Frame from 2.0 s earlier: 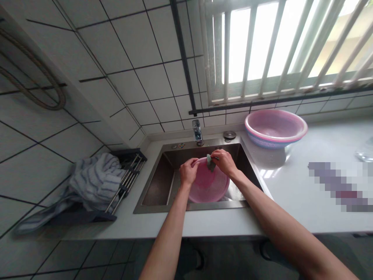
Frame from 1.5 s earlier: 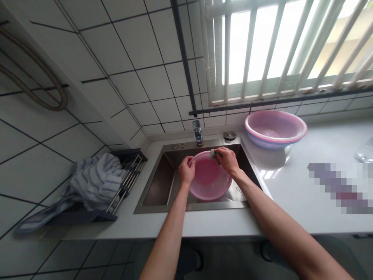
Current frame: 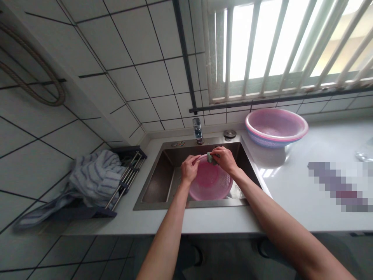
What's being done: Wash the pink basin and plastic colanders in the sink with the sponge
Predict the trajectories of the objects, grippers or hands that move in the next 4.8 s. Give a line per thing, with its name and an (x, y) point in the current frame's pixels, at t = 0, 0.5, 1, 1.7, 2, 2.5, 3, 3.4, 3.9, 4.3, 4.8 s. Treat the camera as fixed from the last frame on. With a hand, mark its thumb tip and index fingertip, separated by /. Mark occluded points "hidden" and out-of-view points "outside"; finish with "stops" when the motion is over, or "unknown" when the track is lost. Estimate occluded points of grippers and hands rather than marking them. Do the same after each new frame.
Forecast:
green sponge cloth: (210, 159) (210, 157) (212, 159) (209, 159) (210, 161) (211, 159) (209, 158) (210, 159) (219, 154) (215, 159) (212, 157)
left hand: (200, 160)/(202, 156) (199, 160)/(201, 156) (200, 161)/(201, 157) (204, 161)/(205, 161) (201, 160)/(202, 159) (201, 161)/(202, 160) (202, 161)/(204, 160) (202, 161)/(204, 160) (193, 158)/(192, 156) (198, 160)/(200, 157) (200, 162)/(203, 158)
right hand: (213, 156)/(209, 155) (216, 155)/(211, 154) (216, 157)/(211, 157) (212, 159)/(209, 160) (215, 157)/(211, 157) (216, 158)/(211, 157) (212, 158)/(208, 159) (214, 158)/(211, 159) (222, 153)/(219, 149) (218, 155)/(213, 154) (216, 157)/(211, 155)

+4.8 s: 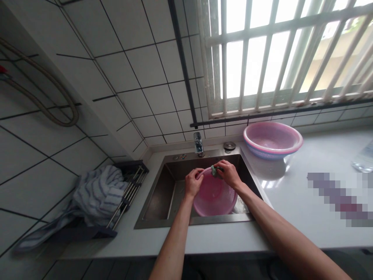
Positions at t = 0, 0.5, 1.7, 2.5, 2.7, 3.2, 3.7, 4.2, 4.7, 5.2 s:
small pink plastic basin: (215, 193) (215, 196) (213, 193) (213, 185) (212, 189) (212, 191) (212, 193) stops
left hand: (203, 175)/(205, 172) (207, 176)/(208, 174) (205, 175)/(205, 173) (199, 173)/(198, 165) (199, 174)/(202, 169) (204, 174)/(205, 171) stops

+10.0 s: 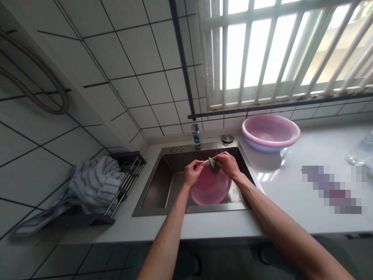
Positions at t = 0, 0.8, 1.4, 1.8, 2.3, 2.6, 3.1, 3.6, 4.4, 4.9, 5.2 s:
small pink plastic basin: (210, 184) (208, 183) (209, 177) (210, 173) (208, 180) (210, 185) stops
green sponge cloth: (213, 164) (211, 165) (215, 156) (211, 155) (210, 162) (210, 166) (211, 165) (210, 164) (211, 166) (208, 164) (212, 165)
left hand: (203, 167)/(204, 164) (202, 165)/(202, 163) (197, 162)/(196, 160) (200, 165)/(200, 158) (201, 165)/(202, 164) stops
right hand: (216, 162)/(212, 160) (216, 161)/(212, 158) (220, 156)/(217, 153) (216, 157)/(211, 154) (215, 161)/(210, 158) (213, 163)/(208, 160) (214, 162)/(210, 160) (213, 163)/(209, 161) (213, 163)/(208, 161) (213, 164)/(208, 162) (215, 162)/(211, 160)

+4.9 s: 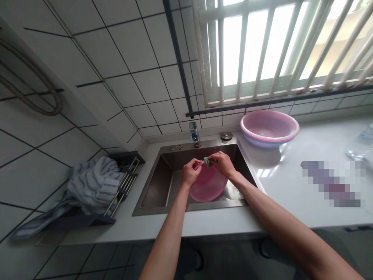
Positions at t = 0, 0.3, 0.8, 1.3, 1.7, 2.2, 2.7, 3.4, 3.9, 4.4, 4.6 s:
green sponge cloth: (207, 162) (211, 163) (210, 163) (207, 165) (206, 164) (208, 165) (209, 166) (215, 151) (215, 160) stops
left hand: (202, 166)/(202, 165) (200, 165)/(201, 164) (202, 166)/(202, 165) (203, 166)/(203, 166) (203, 166)/(203, 166) (202, 166)/(202, 165) (202, 166)/(201, 166) (199, 164)/(197, 163) (199, 163)/(197, 162) (198, 163)/(199, 158) (200, 165)/(201, 159)
right hand: (212, 162)/(207, 160) (214, 159)/(210, 158) (214, 160)/(210, 160) (211, 163)/(206, 162) (211, 162)/(206, 161) (212, 161)/(205, 160) (212, 162)/(207, 161) (215, 154)/(216, 156) (215, 158)/(215, 156) (215, 157)/(213, 154) (213, 158)/(211, 156)

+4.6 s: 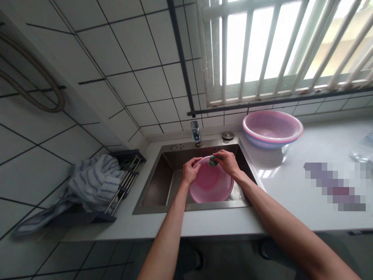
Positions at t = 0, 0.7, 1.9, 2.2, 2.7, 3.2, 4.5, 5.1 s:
small pink plastic basin: (212, 181) (211, 176) (210, 182) (209, 181) (208, 181) (208, 184) (207, 182) (201, 187)
green sponge cloth: (213, 160) (215, 156) (211, 160) (214, 160) (211, 163) (205, 167) (212, 163) hidden
left hand: (201, 164)/(202, 159) (197, 160)/(197, 157) (202, 164)/(203, 161) (201, 164)/(201, 161) (203, 166)/(204, 163) (203, 166)/(203, 164) (201, 166)/(203, 162) (218, 168)/(219, 164)
right hand: (214, 158)/(212, 156) (218, 155)/(216, 152) (213, 159)/(210, 158) (215, 159)/(212, 159) (213, 161)/(209, 160) (209, 164)/(204, 162) (213, 163)/(210, 160) (204, 169)/(198, 166)

